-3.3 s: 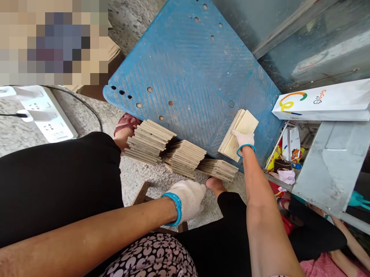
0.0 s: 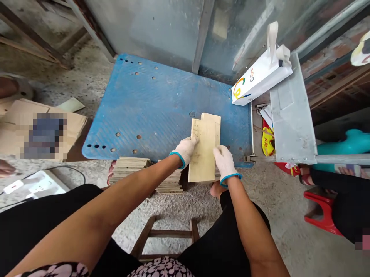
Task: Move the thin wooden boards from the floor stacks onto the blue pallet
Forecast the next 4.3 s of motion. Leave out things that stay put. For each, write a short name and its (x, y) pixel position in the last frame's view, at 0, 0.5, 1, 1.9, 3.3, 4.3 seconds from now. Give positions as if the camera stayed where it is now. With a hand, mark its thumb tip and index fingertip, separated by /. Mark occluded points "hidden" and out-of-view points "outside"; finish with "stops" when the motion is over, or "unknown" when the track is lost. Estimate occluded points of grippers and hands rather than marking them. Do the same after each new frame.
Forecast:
thin wooden board: (202, 150) (212, 136) stops
left hand: (197, 139)/(200, 139) (207, 127)/(206, 130) (208, 128)/(205, 129) (204, 147)/(197, 140) (209, 137)/(202, 130) (207, 193)/(200, 176)
right hand: (216, 148)/(215, 148) (207, 155)/(210, 154) (193, 170)/(199, 167) (216, 154)/(224, 148) (216, 126)/(216, 126) (221, 185)/(222, 179)

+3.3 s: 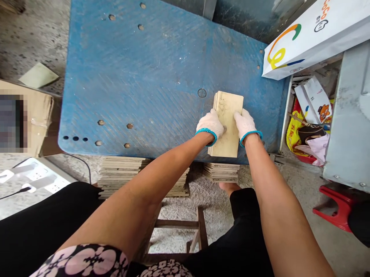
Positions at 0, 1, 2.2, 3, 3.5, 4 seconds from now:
thin wooden board: hidden (225, 183) (221, 195) (209, 212) (212, 187) (229, 181)
left hand: (225, 129)/(216, 118) (218, 199)/(210, 176) (209, 200)/(210, 194) (204, 204)/(204, 195) (205, 176)/(200, 172) unknown
right hand: (235, 113)/(234, 111) (235, 190)/(236, 180) (226, 203)/(228, 198) (226, 207)/(222, 185) (198, 207)/(228, 170) (212, 189)/(240, 160)

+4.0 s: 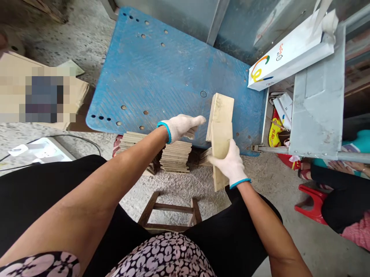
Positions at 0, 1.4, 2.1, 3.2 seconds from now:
thin wooden board: (221, 151) (224, 118) (222, 115) (222, 115)
right hand: (209, 158)/(230, 139) (209, 115)/(230, 110) (232, 168)/(231, 170) (222, 173)/(220, 172)

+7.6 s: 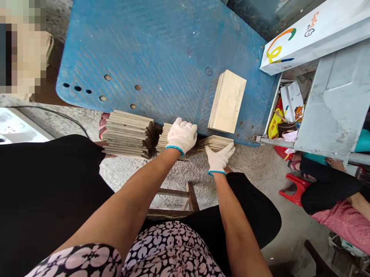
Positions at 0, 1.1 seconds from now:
thin wooden board: (217, 147) (232, 129)
left hand: (196, 133)/(193, 133) (226, 128)/(228, 127)
right hand: (207, 146)/(234, 144) (256, 120)/(250, 122)

